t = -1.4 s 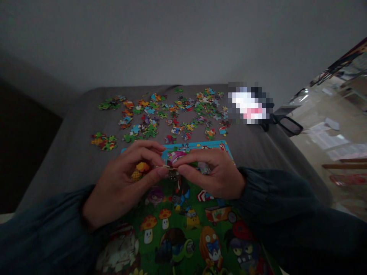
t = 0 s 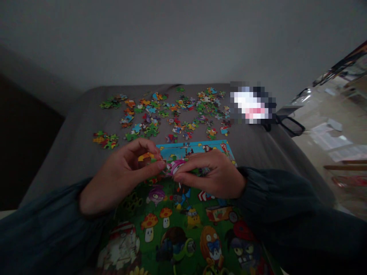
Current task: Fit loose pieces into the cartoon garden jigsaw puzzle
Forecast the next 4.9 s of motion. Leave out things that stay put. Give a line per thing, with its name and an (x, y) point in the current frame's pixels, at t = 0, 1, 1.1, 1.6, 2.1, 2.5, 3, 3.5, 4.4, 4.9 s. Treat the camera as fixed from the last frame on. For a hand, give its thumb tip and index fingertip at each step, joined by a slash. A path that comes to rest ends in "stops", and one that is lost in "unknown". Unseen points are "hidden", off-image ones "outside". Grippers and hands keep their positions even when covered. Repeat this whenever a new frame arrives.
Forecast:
joined green, pink and white jigsaw pieces: (174, 167) (177, 170) (176, 170) (175, 169) (175, 171) (175, 171) (176, 173) (175, 234) outside outside
left hand: (165, 166)/(156, 159) (173, 175)/(170, 158) (173, 173)/(170, 162) (169, 173)/(172, 169) (169, 173)/(174, 169) (167, 173)/(172, 167) (167, 175)/(173, 170) (153, 237)/(167, 233) outside outside
right hand: (174, 180)/(174, 183) (177, 175)/(166, 143) (176, 175)/(167, 142) (174, 176)/(170, 171) (176, 174)/(173, 174) (176, 173)/(173, 175) (175, 176)/(174, 179) (191, 149)/(186, 156) (185, 161)/(182, 166) (185, 166)/(182, 169)

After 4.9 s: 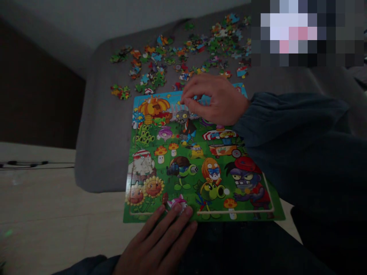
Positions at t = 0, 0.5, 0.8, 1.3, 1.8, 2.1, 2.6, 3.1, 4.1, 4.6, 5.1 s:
left hand: (186, 248)/(195, 226) (183, 252)/(195, 230) (156, 224)/(163, 190) (158, 244)/(164, 203) (158, 240)/(166, 205) (156, 236)/(164, 203) (148, 225)/(164, 204) (155, 234)/(164, 206) (156, 232)/(164, 205) (139, 216)/(151, 195) (135, 215)/(150, 196)
right hand: (184, 102)/(182, 108) (184, 102)/(183, 109) (184, 100)/(182, 108) (179, 112)/(180, 115) (179, 113)/(181, 116) (180, 113)/(181, 116) (182, 109)/(179, 117) stops

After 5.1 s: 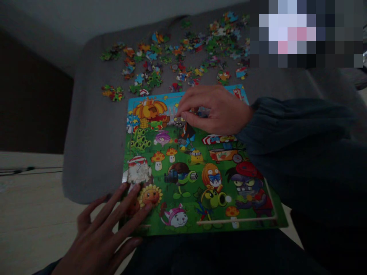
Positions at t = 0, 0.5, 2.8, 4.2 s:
left hand: (132, 226)/(148, 206) (162, 253)/(177, 225) (141, 56)/(154, 51) (123, 78)/(130, 79)
right hand: (182, 115)/(178, 121) (181, 114)/(178, 119) (225, 34)/(212, 20) (202, 79)/(193, 75)

